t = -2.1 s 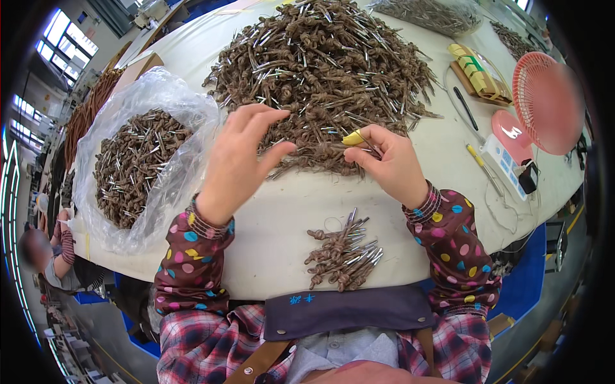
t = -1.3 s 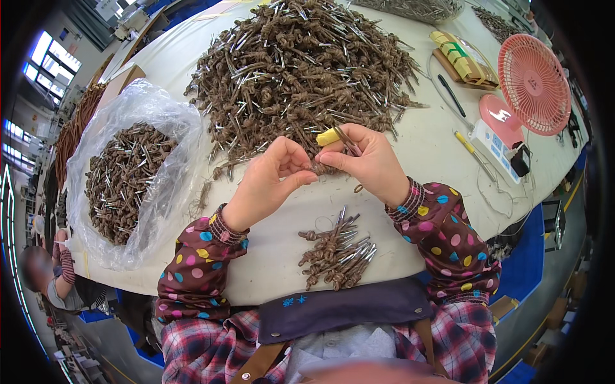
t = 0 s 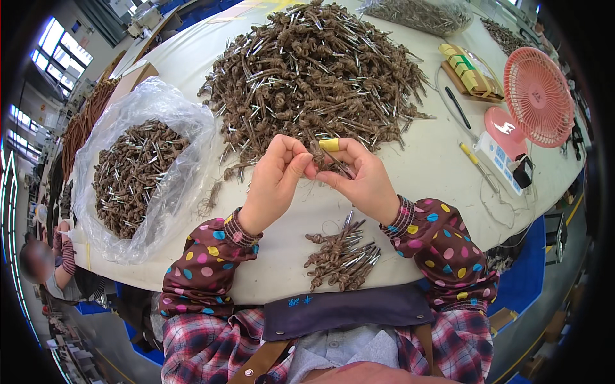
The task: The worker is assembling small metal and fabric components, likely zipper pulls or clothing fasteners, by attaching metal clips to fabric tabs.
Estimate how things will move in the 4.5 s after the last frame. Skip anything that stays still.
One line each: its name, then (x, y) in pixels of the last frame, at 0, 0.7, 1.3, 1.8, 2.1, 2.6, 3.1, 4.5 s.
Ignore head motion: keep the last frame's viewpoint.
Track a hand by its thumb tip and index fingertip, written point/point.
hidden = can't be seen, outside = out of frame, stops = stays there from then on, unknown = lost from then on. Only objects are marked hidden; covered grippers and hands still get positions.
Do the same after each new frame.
small metal thread snips: (340, 167) (368, 146) (353, 156) (349, 154) (334, 165) (344, 163) (348, 163) (340, 171)
knotted brown cord with metal tips: (319, 156) (339, 148) (319, 161) (322, 165) (320, 171) (322, 167) (323, 153) (315, 190)
left hand: (305, 156)/(303, 155) (274, 154)/(278, 140) (300, 157)/(302, 150) (305, 161)/(302, 157) (307, 165)/(305, 161) (308, 163)/(305, 159) (312, 160)/(310, 142) (309, 165)/(306, 161)
right hand: (321, 174)/(326, 147) (344, 148)/(347, 134) (334, 165)/(333, 149) (333, 163)/(350, 137) (330, 172)/(348, 164) (334, 170)/(348, 157) (335, 166)/(340, 149) (326, 175)/(343, 167)

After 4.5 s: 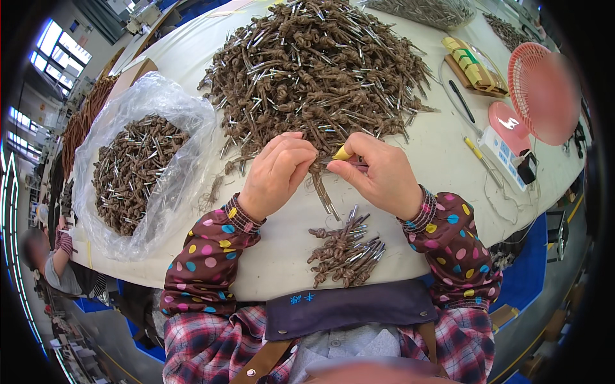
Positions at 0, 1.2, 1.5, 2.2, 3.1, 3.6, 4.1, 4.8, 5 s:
small metal thread snips: (344, 164) (353, 156) (351, 156) (355, 166) (353, 160) (345, 166) (349, 166) (356, 146) (358, 143)
knotted brown cord with metal tips: (319, 183) (322, 141) (322, 140) (330, 163) (316, 145) (320, 148) (318, 148) (338, 177) (341, 173)
left hand: (312, 158)/(309, 153) (291, 133)/(291, 117) (311, 146)/(308, 133) (311, 170)/(316, 165) (307, 149)/(304, 150) (315, 157)/(309, 154) (312, 155)/(313, 157) (312, 152)/(311, 152) (283, 131)/(281, 127)
right hand: (330, 168)/(347, 160) (330, 165)/(331, 158) (334, 159)/(339, 148) (345, 169)/(353, 168) (336, 161)/(352, 153) (330, 169)/(348, 163) (331, 168)/(349, 162) (333, 157)/(332, 158) (335, 158)/(335, 156)

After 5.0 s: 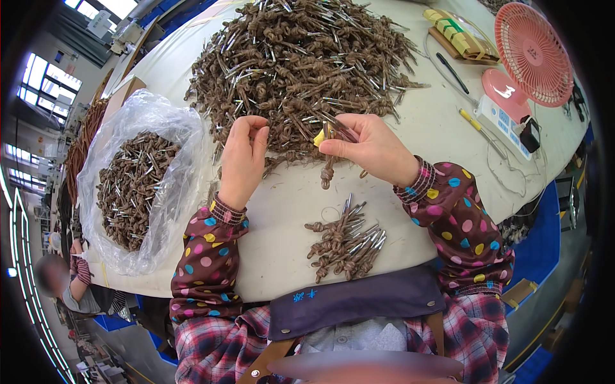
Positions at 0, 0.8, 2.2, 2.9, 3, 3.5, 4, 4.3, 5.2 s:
small metal thread snips: (342, 130) (358, 126) (327, 159) (345, 137) (357, 111) (352, 121) (359, 125) (353, 129) (350, 128)
knotted brown cord with metal tips: (329, 163) (313, 137) (304, 160) (299, 134) (303, 137) (301, 125) (326, 141) (319, 150) (306, 154)
left hand: (268, 128)/(266, 125) (313, 164)/(309, 142) (320, 169)/(305, 153) (284, 140)/(305, 146) (287, 141)/(310, 149) (294, 142)/(299, 134) (302, 160)/(294, 109) (313, 169)/(315, 134) (301, 156)/(303, 156)
right hand: (319, 148)/(321, 147) (333, 133)/(335, 96) (328, 158)/(315, 128) (330, 141)/(324, 125) (338, 123)/(333, 109) (325, 139)/(326, 117) (333, 140)/(336, 133) (328, 146)/(330, 140) (331, 134)/(331, 111)

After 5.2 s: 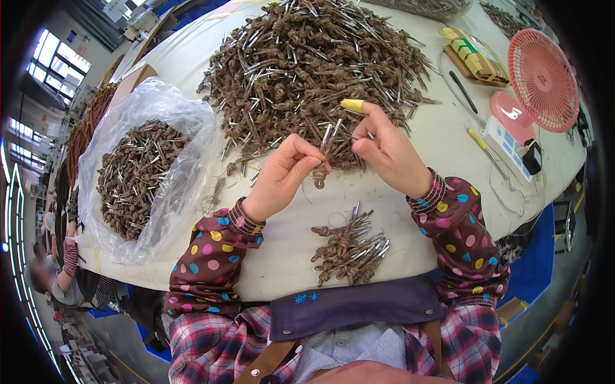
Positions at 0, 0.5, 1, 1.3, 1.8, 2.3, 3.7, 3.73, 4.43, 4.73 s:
small metal thread snips: (366, 137) (353, 163) (347, 168) (365, 138) (378, 126) (375, 127) (364, 151) (363, 148) (365, 145) (359, 143)
knotted brown cord with metal tips: (323, 158) (322, 157) (325, 161) (326, 158) (347, 148) (339, 148) (341, 220) stops
knotted brown cord with metal tips: hidden hidden hidden hidden hidden hidden (288, 154) (292, 151) (323, 145) (321, 149)
left hand: (315, 160)/(317, 160) (319, 163)/(317, 158) (321, 165)/(320, 165) (322, 165)/(321, 165) (276, 136)/(278, 122) (325, 164)/(333, 149) (279, 156)/(285, 141) (283, 155)/(290, 138) (301, 151)/(308, 137) (305, 146)/(306, 140)
right hand: (348, 141)/(349, 118) (335, 167)/(354, 162) (335, 175)/(352, 166) (341, 155)/(353, 147) (351, 136)/(350, 136) (349, 138)/(351, 133) (345, 159)/(343, 149) (344, 155)/(342, 143) (345, 151)/(345, 140) (340, 156)/(334, 144)

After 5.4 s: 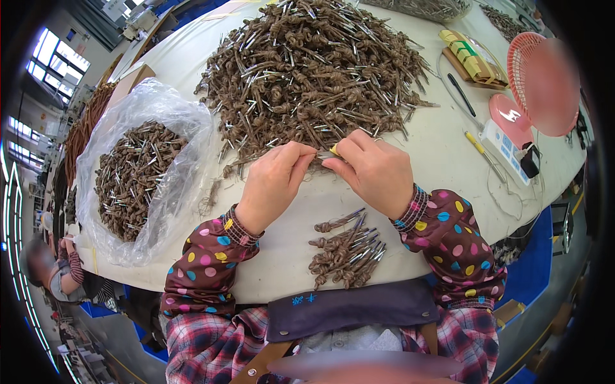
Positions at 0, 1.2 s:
small metal thread snips: (332, 156) (349, 155)
knotted brown cord with metal tips: (316, 161) (321, 148)
left hand: (307, 157)/(307, 152) (312, 156)/(298, 126)
right hand: (330, 163)/(347, 156) (340, 155)/(343, 143)

